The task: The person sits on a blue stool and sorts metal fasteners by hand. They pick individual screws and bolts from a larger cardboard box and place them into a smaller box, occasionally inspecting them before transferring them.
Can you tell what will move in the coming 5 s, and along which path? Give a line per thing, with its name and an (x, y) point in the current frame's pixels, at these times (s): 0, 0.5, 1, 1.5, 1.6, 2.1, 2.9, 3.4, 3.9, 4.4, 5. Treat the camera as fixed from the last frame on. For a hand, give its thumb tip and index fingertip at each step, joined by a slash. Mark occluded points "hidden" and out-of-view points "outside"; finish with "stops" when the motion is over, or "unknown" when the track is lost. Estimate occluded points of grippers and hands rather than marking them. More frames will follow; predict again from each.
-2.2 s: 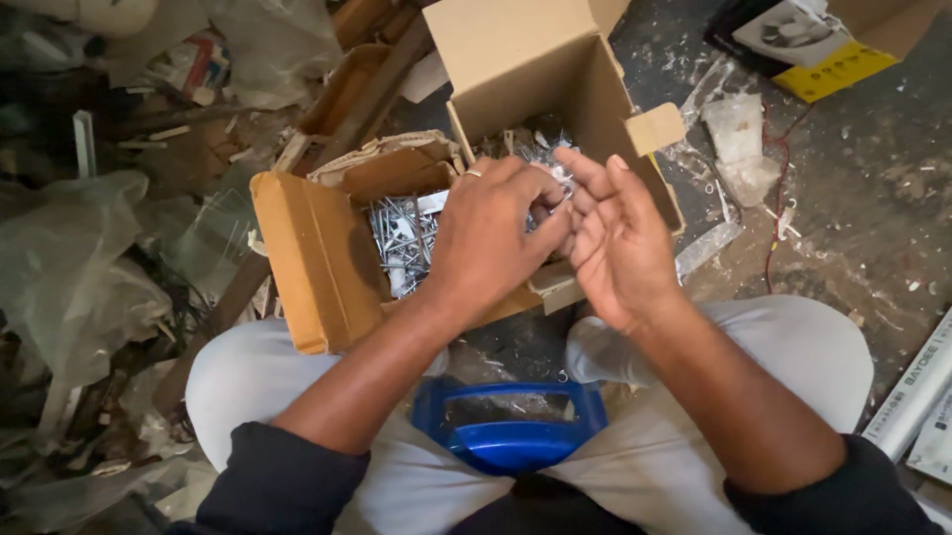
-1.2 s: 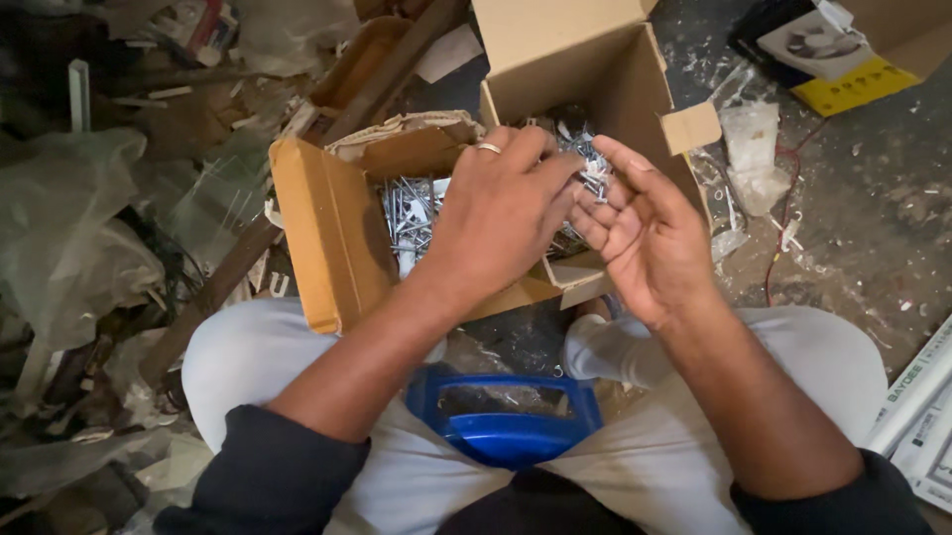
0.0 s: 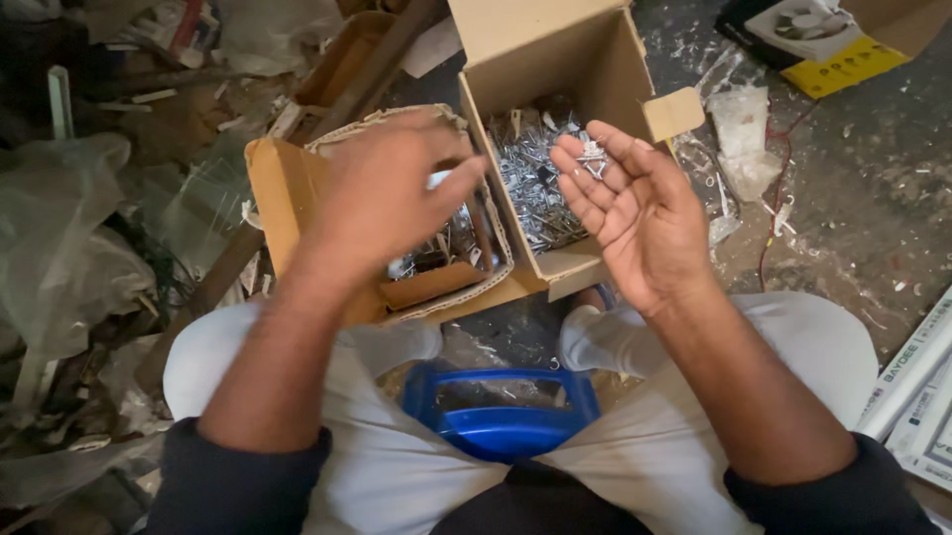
handful of small silver screws: (592, 156) (579, 163) (579, 174) (598, 162) (601, 160) (619, 148) (586, 179) (622, 159) hidden hidden hidden
left hand: (475, 174)/(461, 165) (544, 201)/(574, 159) (559, 172)/(565, 149) (515, 126)/(515, 110) (510, 124)/(511, 107) (431, 181)/(439, 154) (553, 210)/(565, 189) (471, 170)/(471, 142) (554, 211)/(563, 188) (499, 163)/(490, 150) (436, 199)/(417, 162)
right hand: (642, 143)/(593, 129) (647, 135)/(578, 128) (607, 161)/(574, 131) (619, 161)/(588, 119) (623, 159)/(599, 118) (629, 155)/(629, 97) (588, 188)/(596, 101) (665, 128)/(636, 92) (719, 148)/(617, 80) (809, 118)/(686, 71) (574, 177)/(571, 148)

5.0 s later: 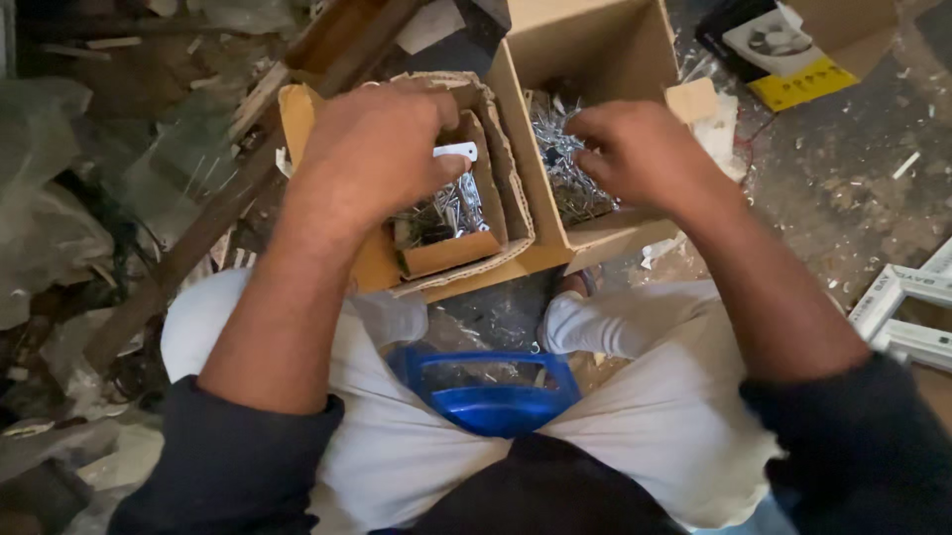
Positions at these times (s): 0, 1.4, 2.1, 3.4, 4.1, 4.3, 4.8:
small bunch of silver screws: hidden (620, 117) (594, 92) (627, 144) (594, 137) (599, 140) (628, 144)
left hand: (463, 168)/(444, 130) (480, 153)/(465, 134) (577, 75)/(589, 29) (468, 161)/(453, 144) (586, 148)/(584, 117) (579, 149)/(579, 132) (547, 117)/(542, 116)
right hand: (584, 160)/(581, 132) (607, 131)/(603, 120) (617, 101)/(622, 90) (635, 118)/(633, 105) (617, 131)/(609, 120) (607, 136)/(599, 125) (635, 109)/(631, 106)

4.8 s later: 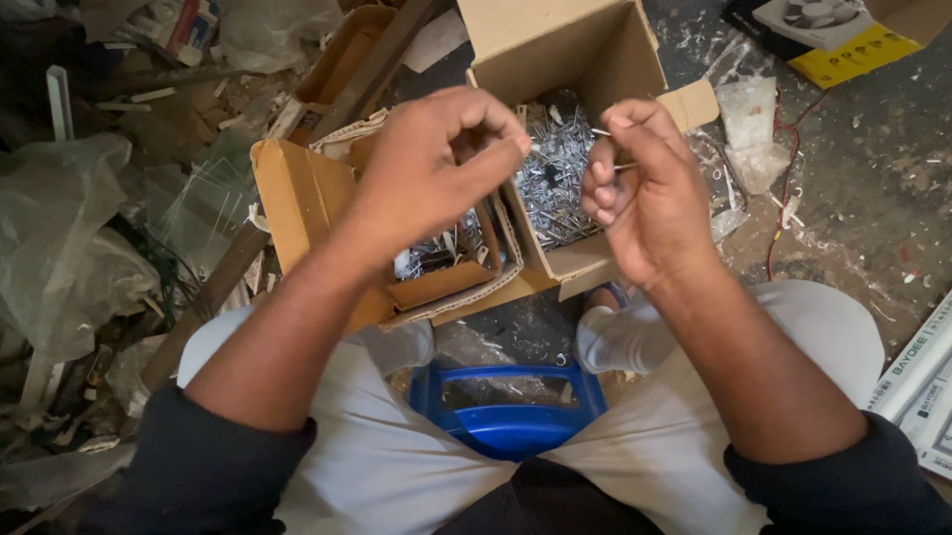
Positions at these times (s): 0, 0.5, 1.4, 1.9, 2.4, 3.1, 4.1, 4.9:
small bunch of silver screws: (619, 160) (625, 162) (619, 165) (616, 166) (621, 154) (600, 154) (568, 181) (616, 154)
thin silver screw: (601, 132) (616, 123) (571, 155) (560, 142) (476, 186) hidden hidden hidden
left hand: (518, 146)/(516, 144) (461, 208)/(430, 204) (565, 187)/(555, 164) (547, 167)/(544, 153) (452, 198)/(445, 192) (510, 146)/(502, 125) (542, 191)/(546, 177) (453, 205)/(450, 179)
right hand: (623, 123)/(620, 120) (635, 130)/(634, 113) (589, 146)/(577, 133) (626, 117)/(594, 124) (635, 132)/(639, 104) (643, 114)/(605, 101) (602, 154)/(568, 110) (629, 139)/(629, 87)

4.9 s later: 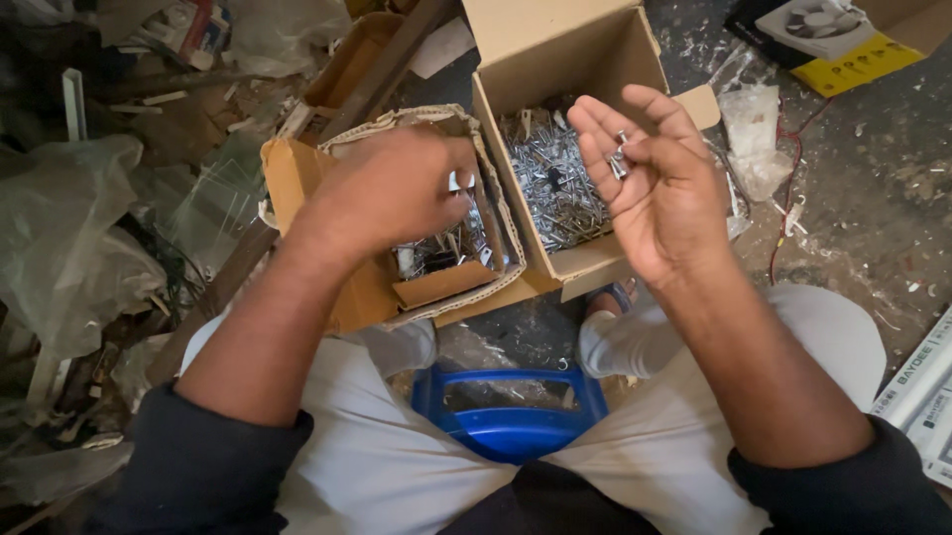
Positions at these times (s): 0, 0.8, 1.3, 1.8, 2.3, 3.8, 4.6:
small bunch of silver screws: (619, 158) (584, 167) (585, 164) (596, 166) (610, 183) hidden hidden
left hand: (457, 206)/(455, 181) (572, 206)/(568, 180) (567, 204)/(570, 192) (520, 158)/(505, 141) (479, 210)/(469, 185) (456, 158)/(422, 146) (582, 210)/(567, 193)
right hand: (631, 143)/(632, 91) (627, 124)/(580, 119) (628, 123)/(577, 122) (628, 132)/(599, 122) (623, 134)/(627, 115) (623, 123)/(601, 150) (655, 116)/(584, 101)

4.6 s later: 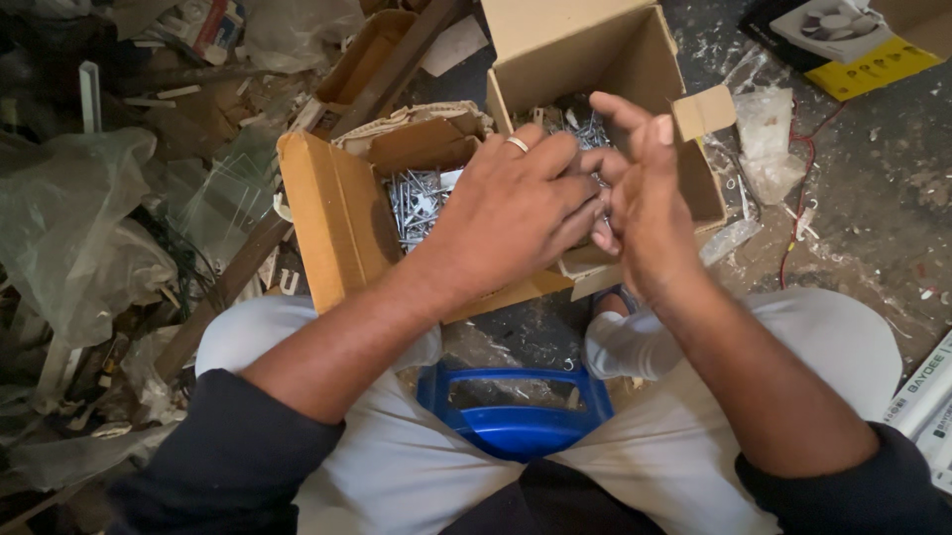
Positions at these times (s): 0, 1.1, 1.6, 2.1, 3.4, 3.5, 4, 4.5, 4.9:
left hand: (596, 215)/(581, 198) (579, 235)/(573, 215) (510, 158)/(499, 149) (555, 181)/(551, 146) (468, 146)/(457, 116) (474, 146)/(460, 115) (486, 151)/(471, 122) (485, 145)/(468, 111) (491, 136)/(475, 105)
right hand: (672, 123)/(600, 106) (628, 150)/(577, 114) (658, 131)/(618, 114) (608, 176)/(629, 113) (672, 434)/(652, 412) (671, 433)/(652, 429) (685, 451)/(678, 440) (748, 258)/(768, 266) (606, 176)/(606, 155)

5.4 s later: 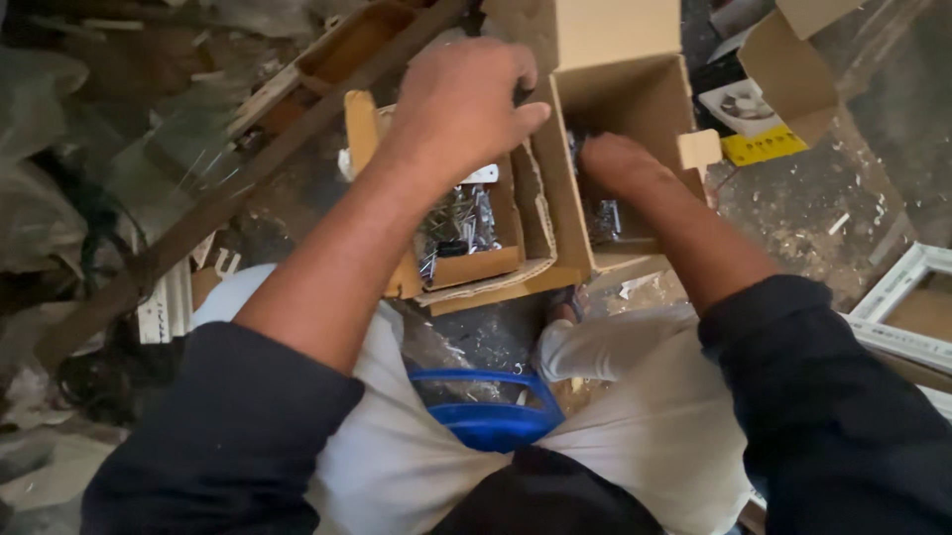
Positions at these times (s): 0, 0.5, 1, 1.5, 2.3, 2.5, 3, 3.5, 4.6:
long silver screw: hidden hidden (632, 125) (630, 154) (488, 177) (478, 172) (476, 170) hidden hidden
left hand: (540, 113)/(520, 87) (539, 113)/(522, 85) (566, 140)/(569, 103) (616, 177)/(622, 146) (488, 194)/(489, 171) (473, 180)/(475, 166) (459, 162)/(459, 154) (450, 148)/(447, 139) (482, 132)/(476, 107)
right hand: (589, 185)/(592, 176) (609, 187)/(614, 177) (678, 130)/(687, 125) (660, 152)/(666, 140) (648, 150)/(644, 136) (649, 151)/(645, 138) (651, 149)/(647, 135) (660, 143)/(659, 133) (566, 193)/(563, 181)

